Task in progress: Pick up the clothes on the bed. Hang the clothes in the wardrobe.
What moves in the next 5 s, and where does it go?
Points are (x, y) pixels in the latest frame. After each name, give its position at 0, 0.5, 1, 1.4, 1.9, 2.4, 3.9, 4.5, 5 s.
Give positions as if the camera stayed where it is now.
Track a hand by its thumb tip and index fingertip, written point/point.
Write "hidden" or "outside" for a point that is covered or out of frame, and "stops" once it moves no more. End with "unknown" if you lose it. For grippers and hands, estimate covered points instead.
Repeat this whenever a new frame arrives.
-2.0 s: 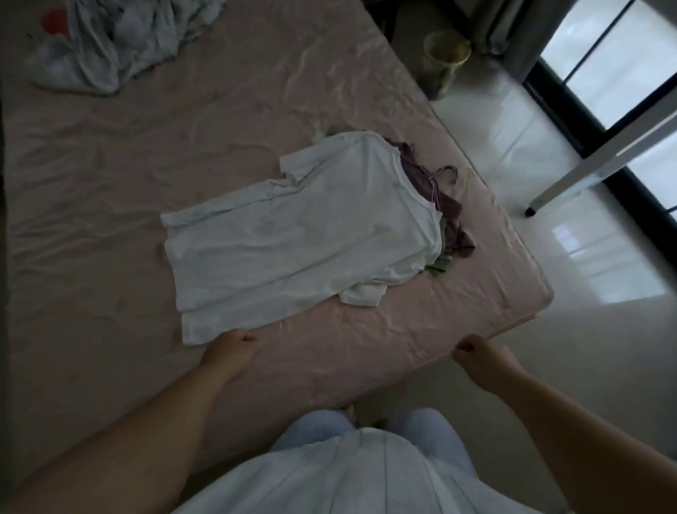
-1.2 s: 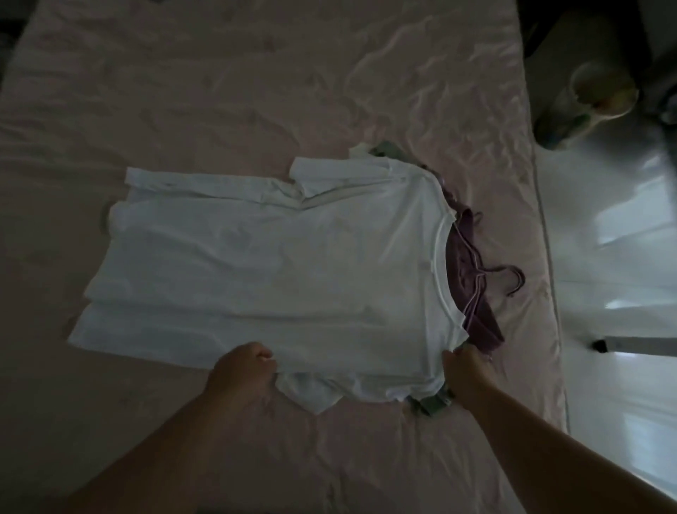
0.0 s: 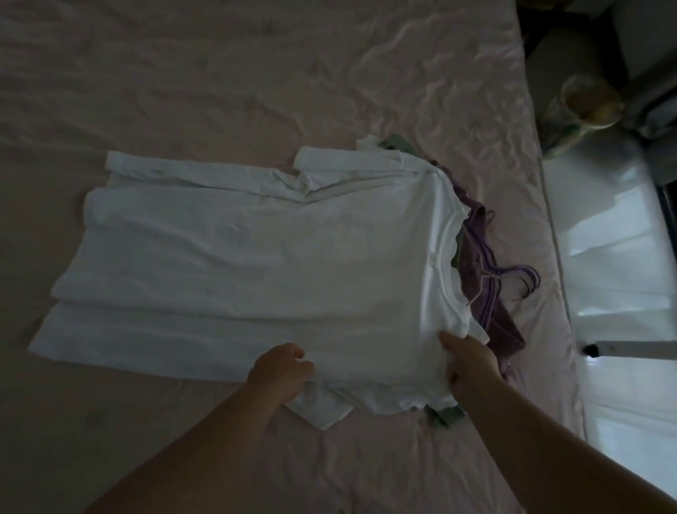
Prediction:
plain white T-shirt on pink hanger: (286, 276) (238, 237) outside hidden hidden hidden hidden hidden hidden
left hand: (309, 360)/(301, 347) (377, 238)/(358, 232) unknown
right hand: (435, 333)/(438, 331) (299, 311)/(299, 305) unknown

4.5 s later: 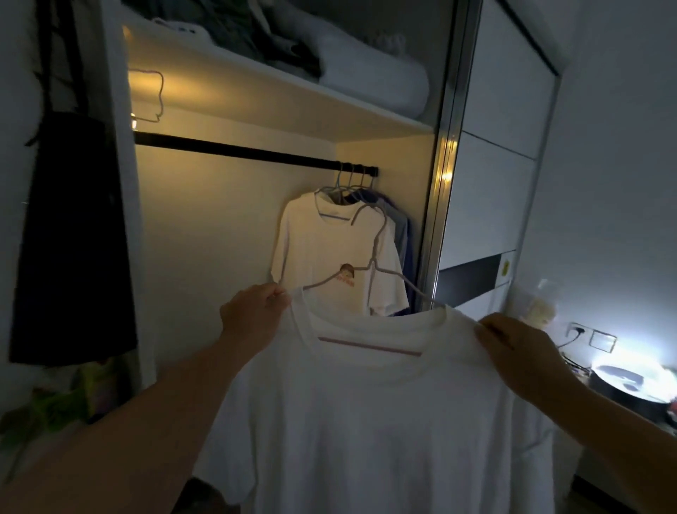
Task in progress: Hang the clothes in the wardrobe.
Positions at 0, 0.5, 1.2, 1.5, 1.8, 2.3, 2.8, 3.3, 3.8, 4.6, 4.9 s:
plain white T-shirt on pink hanger: (376, 450) (357, 358) (332, 305) (322, 293) (324, 281) (331, 287) (332, 287) (333, 298) (323, 322) stops
left hand: (287, 290)/(284, 298) (299, 234)/(297, 239) (292, 209)/(289, 214) (281, 196)/(278, 199) (279, 187)/(278, 188) (285, 196)/(286, 198) (290, 199)/(290, 200) (290, 199)/(289, 199) (291, 219)/(285, 217) (305, 436)/(306, 440) outside
right hand: (477, 321)/(471, 334) (416, 247)/(415, 255) (382, 214)/(381, 221) (364, 203)/(363, 209) (357, 195)/(357, 200) (357, 205)/(357, 210) (359, 207)/(360, 213) (358, 211)/(359, 213) (362, 226)/(369, 214) (423, 426)/(414, 434) outside

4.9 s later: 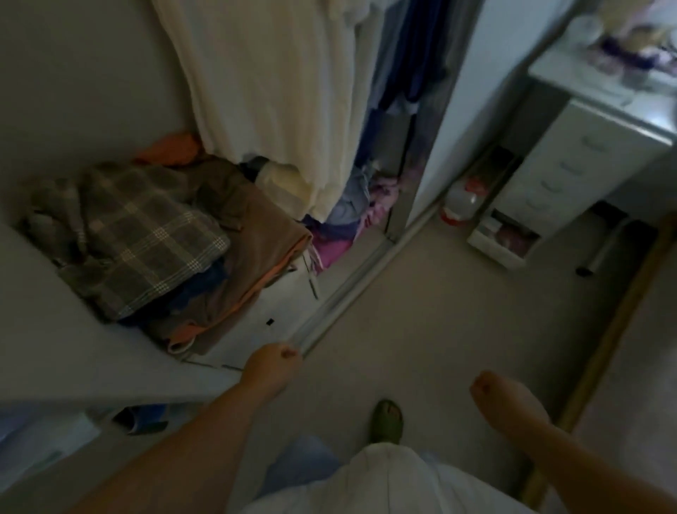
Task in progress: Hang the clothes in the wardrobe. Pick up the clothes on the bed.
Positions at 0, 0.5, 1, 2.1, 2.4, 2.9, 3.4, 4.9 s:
left hand: (295, 352)/(296, 358) (276, 459)/(275, 469) outside unknown
right hand: (475, 381)/(476, 390) outside outside unknown

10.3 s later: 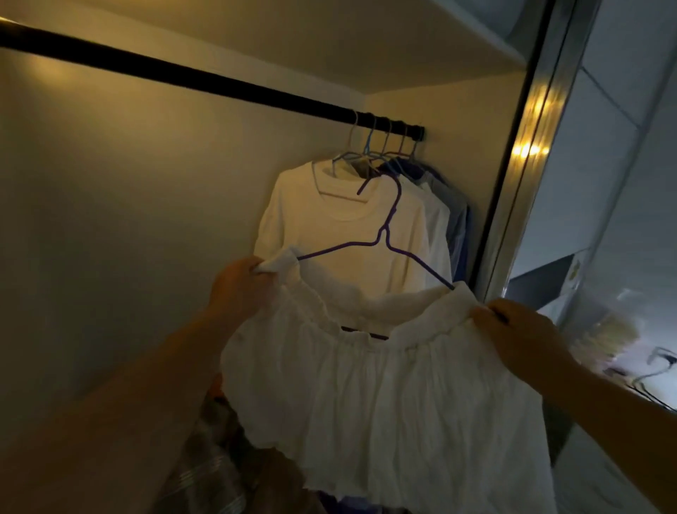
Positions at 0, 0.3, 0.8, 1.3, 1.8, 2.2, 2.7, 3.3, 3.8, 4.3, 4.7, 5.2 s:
white shorts on purple hanger: (386, 403) (363, 352) (352, 286) (350, 262) (346, 266) (341, 269) (347, 277) (339, 279) (339, 279) (339, 279) hidden hidden
left hand: (282, 263)/(271, 282) (274, 230)/(266, 244) (257, 178)/(255, 180) (265, 157)/(265, 157) (265, 172)/(267, 172) (266, 172)/(270, 174) (271, 173)/(272, 170) (271, 233)/(261, 223) (266, 491)/(261, 495) outside outside unknown
right hand: (472, 304)/(476, 322) (438, 248)/(442, 266) (402, 193)/(411, 210) (391, 170)/(396, 183) (382, 181)/(388, 195) (379, 186)/(385, 198) (378, 187)/(385, 202) (388, 249)/(397, 215) (432, 469)/(428, 460) outside unknown

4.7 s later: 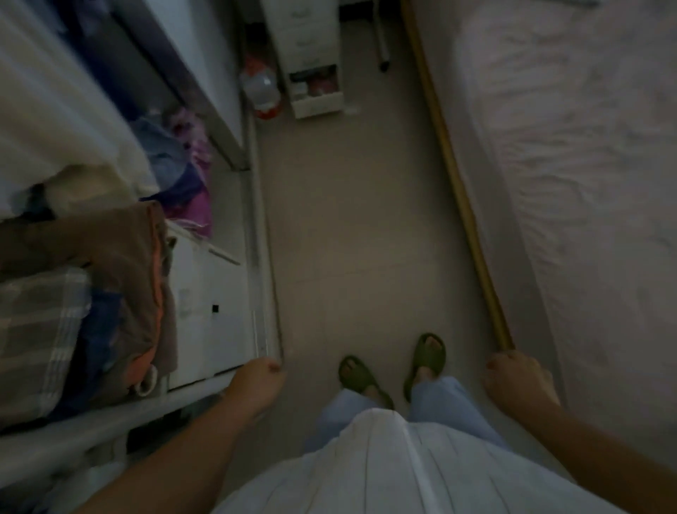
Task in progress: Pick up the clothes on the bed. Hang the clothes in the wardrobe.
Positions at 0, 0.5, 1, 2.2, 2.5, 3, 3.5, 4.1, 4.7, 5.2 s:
left hand: (286, 366)/(288, 380) (455, 413)/(437, 406) outside outside outside outside outside outside outside outside
right hand: (487, 368)/(489, 369) outside outside outside outside outside outside outside outside outside

